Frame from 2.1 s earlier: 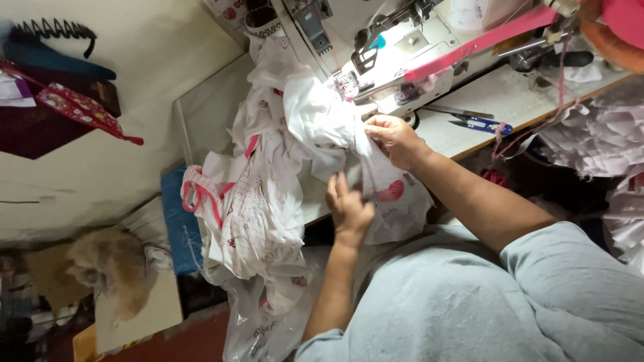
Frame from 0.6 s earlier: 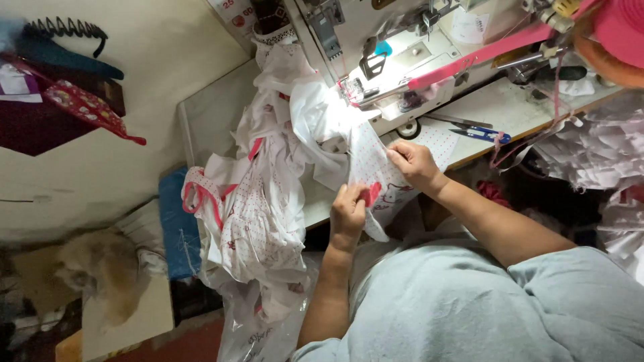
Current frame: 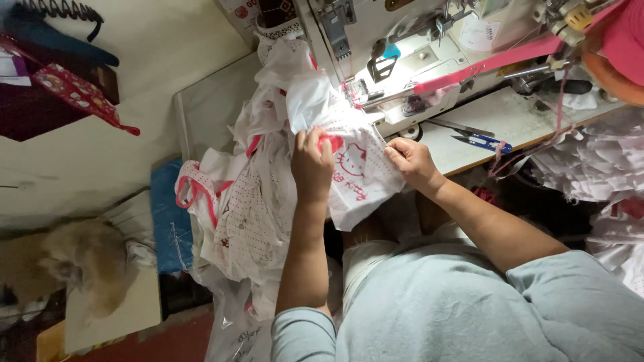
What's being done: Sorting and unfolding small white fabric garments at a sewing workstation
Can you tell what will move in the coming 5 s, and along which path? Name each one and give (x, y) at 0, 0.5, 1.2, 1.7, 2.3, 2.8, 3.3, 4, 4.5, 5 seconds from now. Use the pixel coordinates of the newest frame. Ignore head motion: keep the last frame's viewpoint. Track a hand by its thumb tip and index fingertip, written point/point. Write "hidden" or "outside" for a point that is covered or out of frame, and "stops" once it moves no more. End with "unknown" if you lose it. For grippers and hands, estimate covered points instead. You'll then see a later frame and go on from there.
white Hello Kitty garment: (347, 156) (327, 109) (300, 78) (361, 180) (395, 148) (313, 177) (320, 163) (358, 159) (363, 150) (348, 141)
left hand: (323, 144)/(326, 137) (353, 132)/(341, 113) (317, 87)/(314, 71) (350, 150)/(347, 129) (362, 167)/(371, 134) (354, 205)/(361, 199) (328, 155)/(330, 151) (368, 139)/(358, 120) (351, 134)/(346, 120) (333, 113)/(331, 98)
right hand: (386, 148)/(385, 154) (376, 141)/(370, 125) (368, 131)/(359, 120) (370, 150)/(362, 152) (409, 151)/(414, 157) (315, 187)/(287, 162) (365, 181)/(366, 179) (408, 157)/(411, 162) (397, 155)/(396, 159) (377, 160)/(380, 167)

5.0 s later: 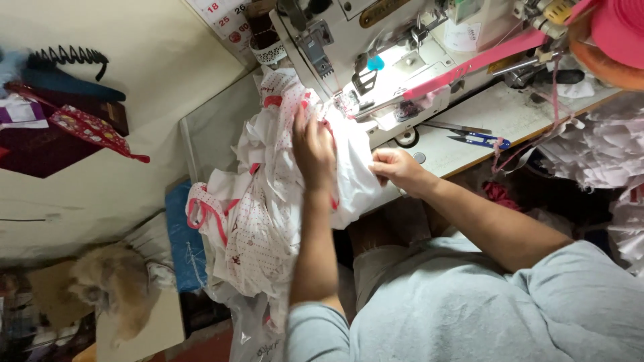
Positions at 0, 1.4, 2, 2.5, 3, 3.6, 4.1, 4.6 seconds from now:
white Hello Kitty garment: (337, 151) (322, 161) (311, 130) (286, 129) stops
white Hello Kitty garment: hidden hidden hidden (266, 201) (306, 209) (316, 201) (291, 217) (290, 220)
left hand: (322, 125)/(318, 111) (303, 169)/(316, 164) (295, 117)/(289, 96) (247, 226)/(244, 223) (352, 217)/(356, 220) (265, 217)/(264, 200) (239, 207)/(238, 207) (226, 186)/(230, 192)
right hand: (369, 166)/(373, 172) (380, 154)/(372, 143) (352, 167)/(340, 154) (277, 163)/(271, 137) (315, 183)/(323, 182) (355, 181)/(346, 172) (354, 206)/(340, 193) (368, 208)/(344, 195)

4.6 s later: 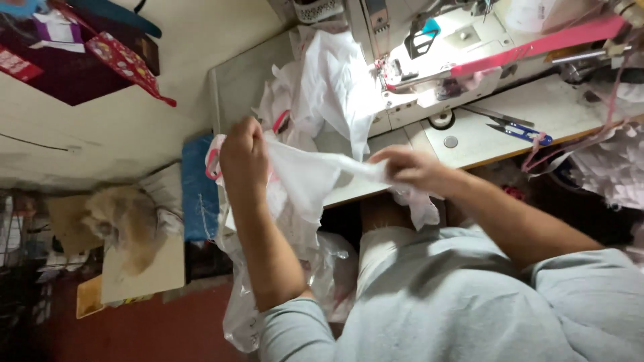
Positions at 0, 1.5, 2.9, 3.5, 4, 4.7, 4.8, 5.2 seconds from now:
white Hello Kitty garment: (317, 179) (396, 142) (374, 119) (380, 121) (402, 144) (383, 139) (375, 139) (346, 85)
left hand: (260, 132)/(263, 140) (389, 110)/(381, 88) (352, 132)/(341, 119) (393, 164)/(384, 148) (399, 188)/(406, 181) (360, 167)/(370, 158) (352, 154)/(360, 147) (373, 102)/(369, 93)
right hand: (397, 180)/(374, 163) (430, 162)/(435, 168) (423, 157)/(423, 163) (399, 129)/(402, 131) (486, 101)/(475, 98) (420, 139)/(417, 145) (419, 138)/(416, 142) (405, 124)/(402, 128)

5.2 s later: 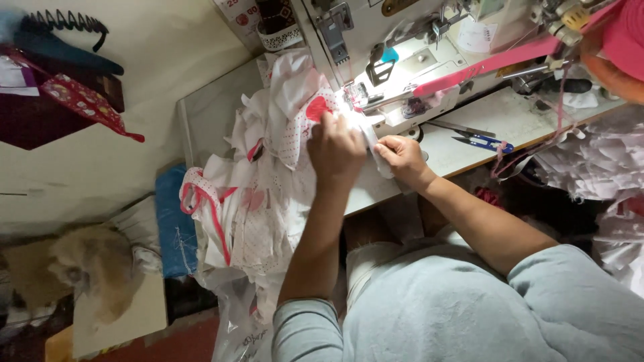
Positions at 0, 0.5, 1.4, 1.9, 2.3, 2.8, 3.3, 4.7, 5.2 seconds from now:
white Hello Kitty garment: (317, 113) (308, 96) (330, 148) (336, 188) (320, 170) (360, 183) (377, 168) (366, 155) (362, 164)
left hand: (344, 127)/(339, 119) (325, 105)/(322, 85) (346, 156)/(345, 132) (378, 225)/(374, 219) (328, 196)/(329, 204) (345, 143)/(344, 126) (358, 127)/(347, 108) (347, 195)/(341, 188) (341, 200)/(355, 190)
right hand: (377, 145)/(375, 149) (367, 128)/(361, 127) (363, 195)/(350, 195) (330, 183)/(317, 167) (358, 206)/(362, 190) (380, 170)/(385, 176) (409, 153)/(411, 160) (373, 154)/(374, 151) (392, 157)/(387, 141)

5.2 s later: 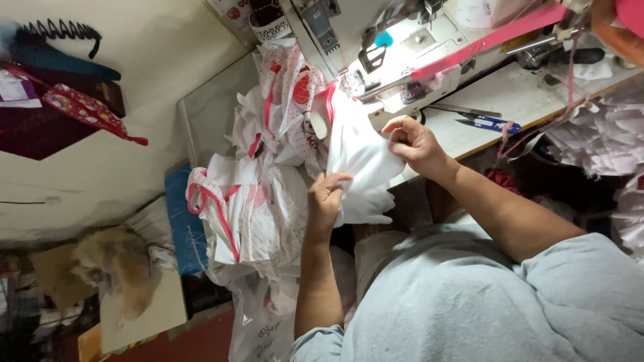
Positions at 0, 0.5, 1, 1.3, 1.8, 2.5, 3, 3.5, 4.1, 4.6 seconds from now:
white Hello Kitty garment: (354, 156) (334, 146) (299, 120) (266, 99) stops
white Hello Kitty garment: hidden hidden hidden (274, 173) (272, 181) (354, 159) (299, 182) (339, 181) (322, 156) (335, 159)
left hand: (340, 192)/(353, 181) (308, 152)/(322, 144) (298, 107)/(297, 89) (272, 172)/(259, 165) (264, 194)/(265, 196) (280, 191)/(273, 174) (249, 177)/(253, 180) (291, 194)/(292, 173) (266, 126)/(261, 113) (311, 122)/(315, 106)
right hand: (390, 145)/(384, 129) (382, 127)/(370, 121) (349, 155)/(338, 147) (296, 161)/(290, 133) (295, 159)/(297, 149) (393, 142)/(391, 126) (382, 195)/(372, 174) (401, 184)/(385, 163) (374, 180)/(371, 183) (385, 166)/(381, 166)

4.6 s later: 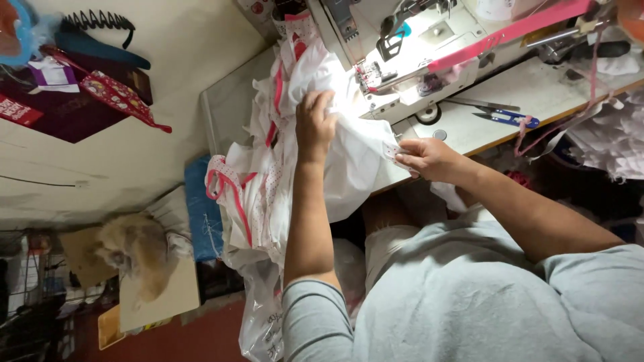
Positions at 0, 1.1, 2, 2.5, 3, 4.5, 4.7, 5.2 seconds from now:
white Hello Kitty garment: (350, 151) (349, 137) (357, 148) (371, 138) (362, 127) (367, 134) (368, 137) (360, 143)
left hand: (329, 114)/(334, 97) (324, 107)/(331, 81) (355, 119)/(362, 110) (372, 111)/(366, 93) (346, 163)/(340, 144) (375, 191)/(386, 177) (366, 189)/(375, 175) (334, 137)/(338, 129)
right hand: (400, 160)/(396, 160) (378, 162)/(385, 164) (395, 173)/(393, 174) (421, 159)/(420, 167) (414, 160)/(414, 166) (390, 131)/(393, 135) (403, 135)/(403, 141) (401, 137)/(400, 140)

